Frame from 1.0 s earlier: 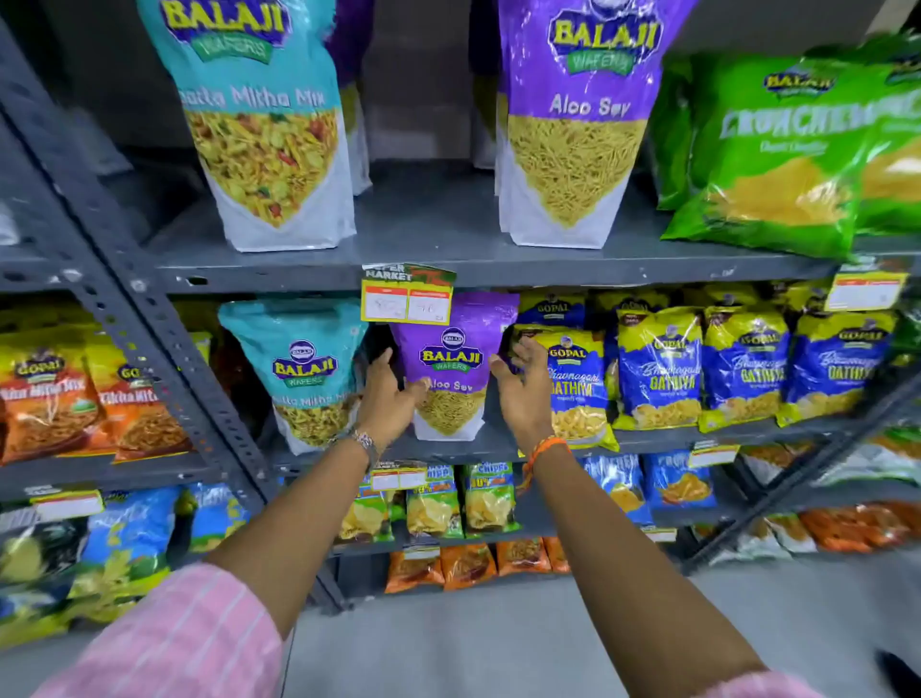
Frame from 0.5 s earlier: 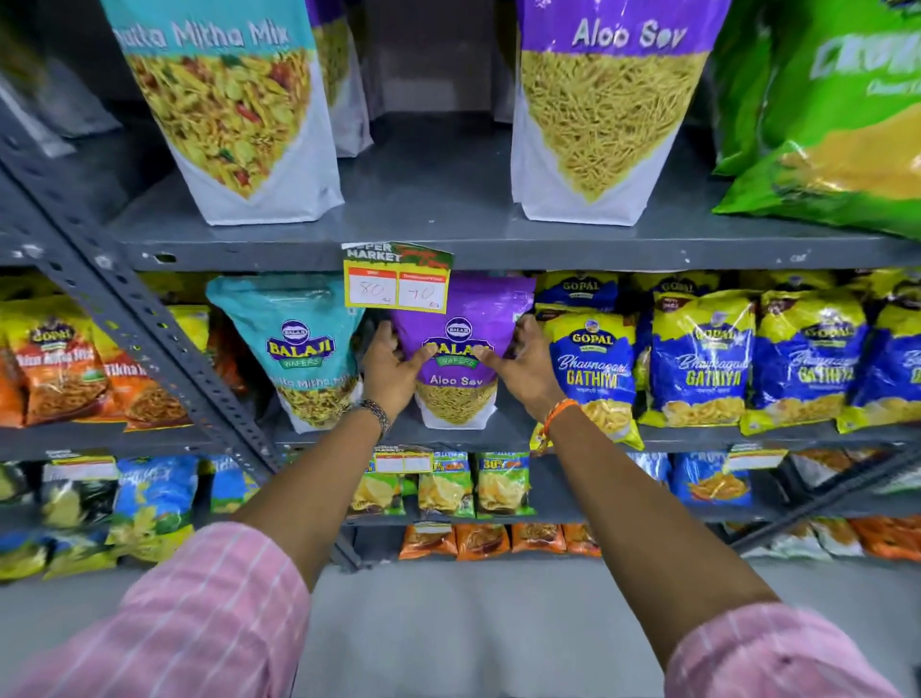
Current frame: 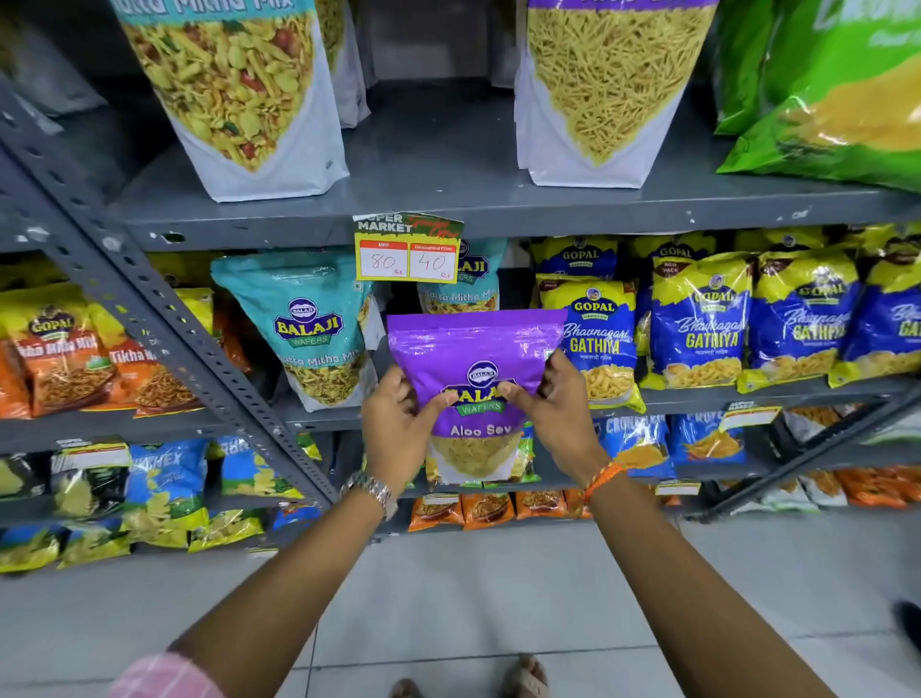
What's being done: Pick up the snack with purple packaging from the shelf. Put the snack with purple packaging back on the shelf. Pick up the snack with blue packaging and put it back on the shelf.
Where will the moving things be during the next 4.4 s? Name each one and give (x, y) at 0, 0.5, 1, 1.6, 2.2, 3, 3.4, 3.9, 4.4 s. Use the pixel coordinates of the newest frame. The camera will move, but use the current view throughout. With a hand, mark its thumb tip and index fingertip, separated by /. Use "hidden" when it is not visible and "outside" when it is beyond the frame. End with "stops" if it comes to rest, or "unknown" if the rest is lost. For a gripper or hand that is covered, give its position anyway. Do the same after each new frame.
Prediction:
purple Balaji Aloo Sev pouch: (475, 396) (466, 291) outside outside stops
teal Balaji Khatta Mitha Mix pouch: (235, 72) (235, 72) (235, 72) (235, 72) outside (59, 14) (277, 284) (435, 416) (455, 321)
left hand: (452, 396)/(428, 367) (406, 254)/(377, 229) outside outside (229, 125)/(167, 57) (137, 208)/outside (262, 440)/(201, 323) (417, 511)/(389, 444) (435, 371)/(407, 336)
right hand: (502, 389)/(520, 361) (510, 254)/(528, 192) outside outside (263, 136)/(287, 34) (191, 150)/(186, 94) (310, 379)/(342, 320) (429, 479)/(461, 450) (471, 365)/(492, 340)

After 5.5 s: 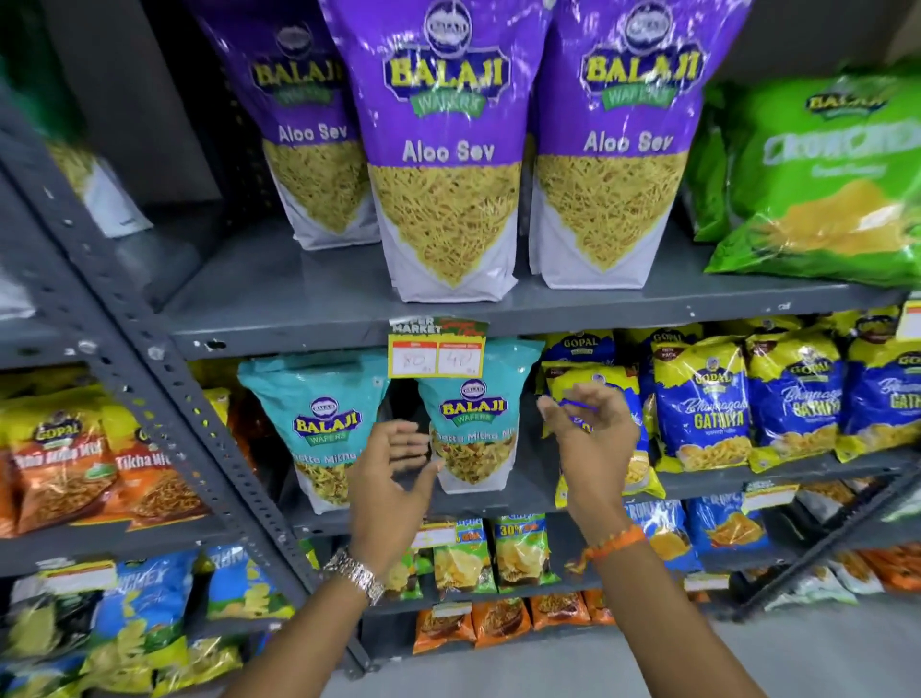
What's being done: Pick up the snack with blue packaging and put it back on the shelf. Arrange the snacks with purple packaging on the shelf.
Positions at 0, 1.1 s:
purple Balaji Aloo Sev pouch: (445, 137) (331, 133)
left hand: (443, 461)/(418, 429) (319, 253)/(277, 183)
right hand: (541, 403)/(568, 394) (367, 245)/(407, 216)

